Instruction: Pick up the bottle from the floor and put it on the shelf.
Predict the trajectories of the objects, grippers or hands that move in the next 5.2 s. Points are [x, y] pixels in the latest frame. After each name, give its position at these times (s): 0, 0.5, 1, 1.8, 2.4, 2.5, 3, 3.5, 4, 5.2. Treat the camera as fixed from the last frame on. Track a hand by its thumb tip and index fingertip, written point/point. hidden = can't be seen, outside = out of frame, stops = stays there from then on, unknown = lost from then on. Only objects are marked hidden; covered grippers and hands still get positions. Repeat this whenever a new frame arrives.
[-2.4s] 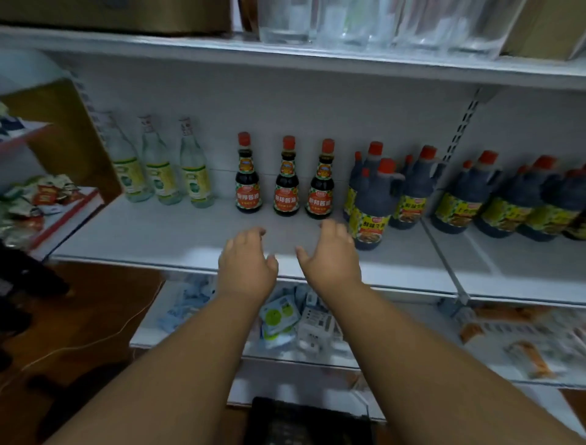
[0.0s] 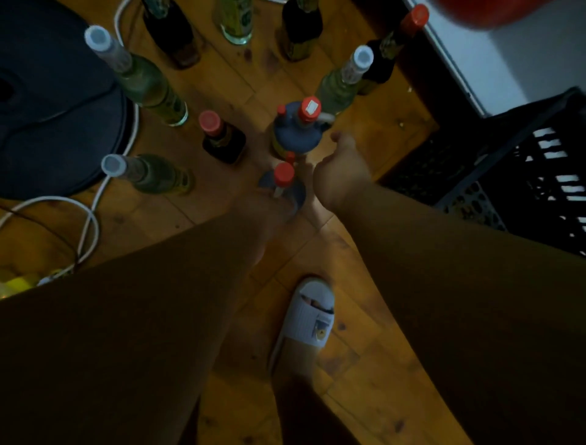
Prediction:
large soy sauce jug with sticker on cap: [298, 131] [300, 153] hidden hidden hidden hidden hidden hidden hidden hidden

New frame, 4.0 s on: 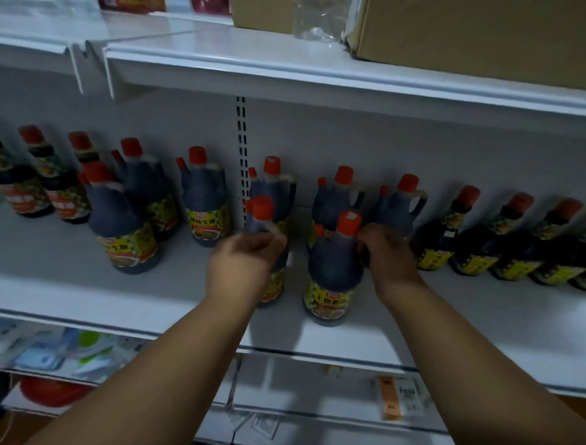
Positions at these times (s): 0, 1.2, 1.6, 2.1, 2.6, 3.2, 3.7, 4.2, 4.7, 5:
large soy sauce jug with red cap: [268, 261] [263, 250] [266, 246] [265, 246] [261, 245] stops
large soy sauce jug with sticker on cap: [333, 273] [336, 256] [336, 256] [336, 256] [336, 256] [336, 256] [336, 256] [333, 249] stops
left hand: [282, 236]/[278, 238] [241, 271]/[243, 242] [237, 270]/[241, 240] [242, 271]/[242, 237] [237, 270]/[242, 239] [236, 271]/[239, 240] [292, 308]/[297, 281] [312, 293]/[315, 253] stops
right hand: [360, 238]/[367, 248] [263, 275]/[284, 243] [266, 270]/[283, 250] [263, 269]/[284, 248] [263, 268]/[281, 248] [261, 266]/[282, 247] [330, 299]/[337, 297] [329, 277]/[348, 260] stops

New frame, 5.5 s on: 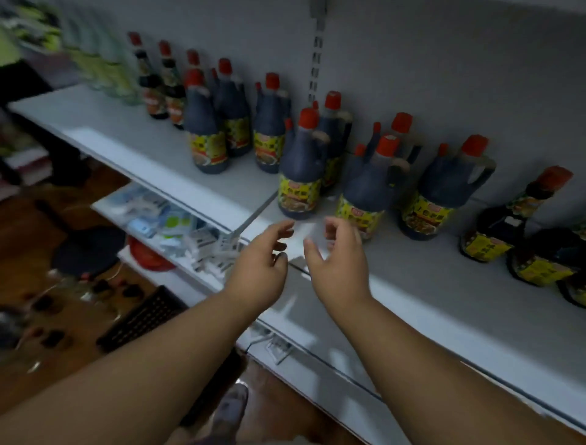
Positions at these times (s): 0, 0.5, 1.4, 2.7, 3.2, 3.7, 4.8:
clear vinegar bottle with yellow label: hidden [12, 359] [12, 359] hidden hidden outside outside
clear vinegar bottle with yellow label: hidden [22, 326] [22, 326] [22, 326] [15, 326] outside outside
left hand: [281, 254]/[294, 220] outside outside unknown
right hand: [309, 238]/[324, 220] [8, 370]/[18, 326] outside outside/[18, 327] outside outside outside

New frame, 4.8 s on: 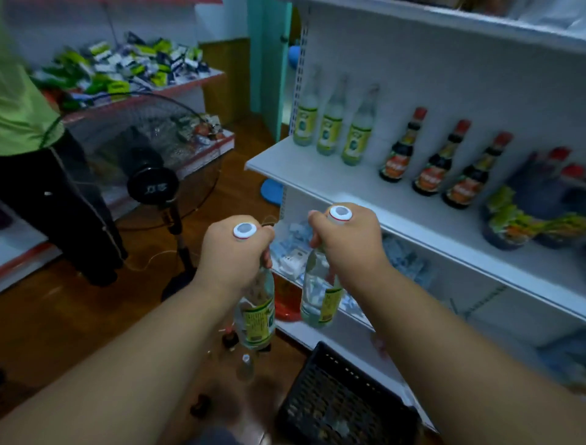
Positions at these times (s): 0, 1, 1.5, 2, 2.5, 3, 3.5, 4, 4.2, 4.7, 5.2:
clear vinegar bottle with yellow label: [255, 303] [305, 131] [299, 127] [299, 120] [297, 116] stops
clear vinegar bottle with yellow label: [322, 283] [342, 143] [332, 139] [328, 129] [332, 134] [331, 132] [332, 131] [329, 126] stops
left hand: [268, 225]/[265, 249] [326, 98]/[320, 111] [316, 99]/[309, 94] [303, 141]/[295, 125] [298, 143]/[288, 132] [296, 143]/[282, 129] [297, 145]/[286, 133] stops
right hand: [316, 214]/[319, 237] [348, 90]/[349, 107] [332, 97]/[339, 103] [317, 113]/[334, 113] [309, 149]/[328, 140] [309, 152]/[329, 145] [309, 152]/[327, 149] [303, 145]/[326, 148] [305, 146]/[329, 146] [304, 150]/[325, 149] [304, 149]/[330, 148]

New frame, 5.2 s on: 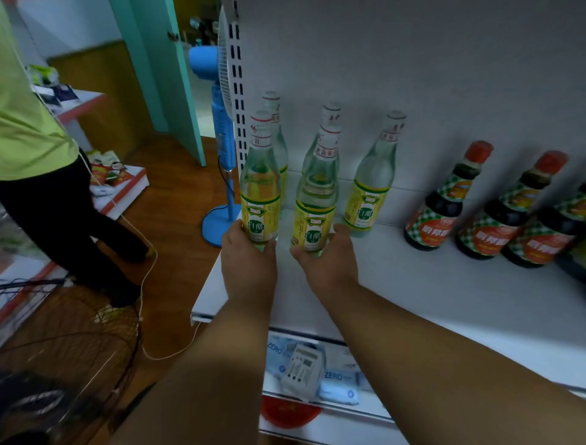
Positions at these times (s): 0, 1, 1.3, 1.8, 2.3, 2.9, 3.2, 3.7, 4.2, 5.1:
clear vinegar bottle with yellow label: [260, 186] [260, 217] stops
clear vinegar bottle with yellow label: [316, 196] [311, 217] stops
left hand: [273, 241]/[244, 222] outside outside outside outside outside outside outside unknown
right hand: [289, 247]/[328, 227] outside outside outside outside unknown

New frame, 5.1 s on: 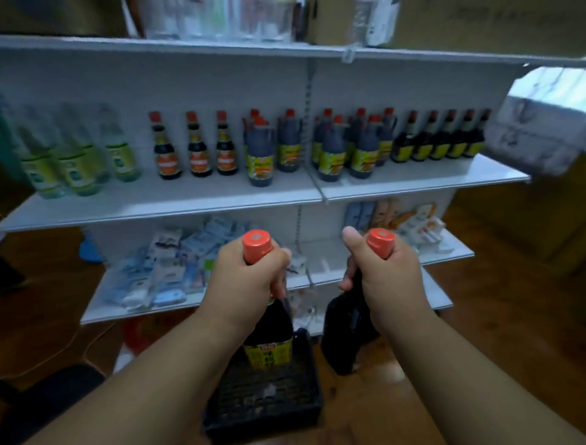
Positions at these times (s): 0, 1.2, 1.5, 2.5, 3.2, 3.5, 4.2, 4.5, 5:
small dark sauce bottle with red cap: [267, 321] [515, 175] [497, 147] [429, 141] [419, 149] stops
small dark sauce bottle with red cap: [353, 317] [554, 188] [513, 155] [445, 140] [438, 147] stops
left hand: [297, 252]/[285, 273] [525, 151]/[519, 149] [498, 111]/[482, 122] [427, 131]/[428, 124] [427, 161]/[414, 149] [428, 159]/[417, 146] [422, 164]/[420, 146] [424, 161]/[415, 147] [450, 167]/[440, 158]
right hand: [356, 231]/[367, 257] [551, 153]/[552, 157] [510, 127]/[512, 132] [441, 124]/[446, 124] [432, 155]/[437, 144] [434, 160]/[433, 154] [427, 161]/[422, 158] [426, 161]/[422, 157] [451, 159]/[450, 156]

